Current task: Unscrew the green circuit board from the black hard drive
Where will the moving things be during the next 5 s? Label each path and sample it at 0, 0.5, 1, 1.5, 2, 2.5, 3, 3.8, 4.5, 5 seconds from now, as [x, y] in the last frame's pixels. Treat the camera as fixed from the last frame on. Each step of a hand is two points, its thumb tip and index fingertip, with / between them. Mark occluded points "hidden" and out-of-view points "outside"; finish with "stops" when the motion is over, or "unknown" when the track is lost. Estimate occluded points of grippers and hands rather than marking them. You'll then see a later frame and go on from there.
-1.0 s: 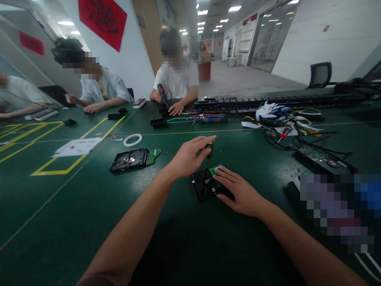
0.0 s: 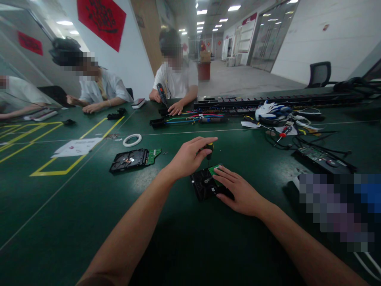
left hand: [209, 149]/[220, 137] [211, 153]/[222, 139] [214, 153]/[219, 142] [215, 154]/[222, 139] [216, 151]/[219, 146] [216, 146]/[221, 143] [213, 144]/[211, 147] [205, 139]/[207, 143] [205, 140]/[208, 144] [205, 137]/[211, 141]

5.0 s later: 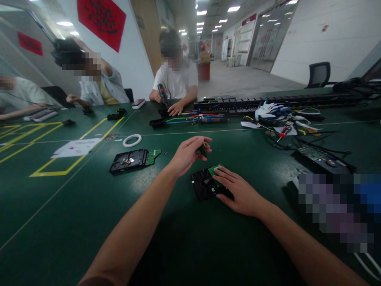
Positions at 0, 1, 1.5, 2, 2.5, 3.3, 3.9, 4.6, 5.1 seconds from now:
yellow and black screwdriver: [202, 150] [209, 153] [208, 153] [206, 151] [207, 154] [205, 152] [210, 154] [208, 151] [207, 151]
left hand: [205, 137]/[211, 141] [213, 143]/[211, 147] [212, 144]/[215, 147] [207, 141]/[214, 143] [212, 144]/[210, 146] [215, 146]/[213, 145] [216, 144]/[216, 148] [215, 148]/[218, 141] [209, 141]/[212, 143]

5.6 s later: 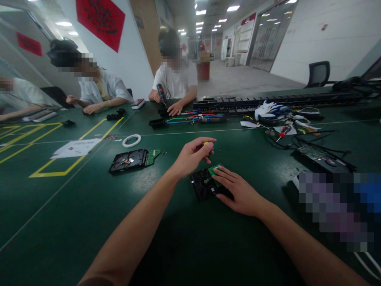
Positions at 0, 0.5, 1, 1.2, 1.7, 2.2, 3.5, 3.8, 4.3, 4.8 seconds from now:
left hand: [213, 144]/[216, 142] [209, 143]/[215, 145] [213, 144]/[214, 140] [210, 142]/[218, 143] [211, 144]/[212, 145] [210, 142]/[217, 142] [213, 144]/[212, 139] [206, 140]/[214, 143] stops

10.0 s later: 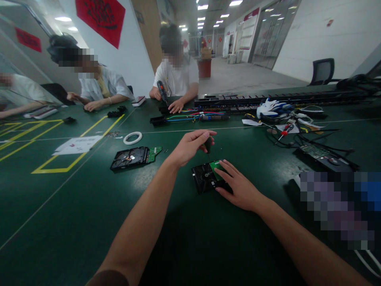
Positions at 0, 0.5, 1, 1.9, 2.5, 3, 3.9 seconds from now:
left hand: [210, 134]/[217, 134] [216, 139]/[212, 140] stops

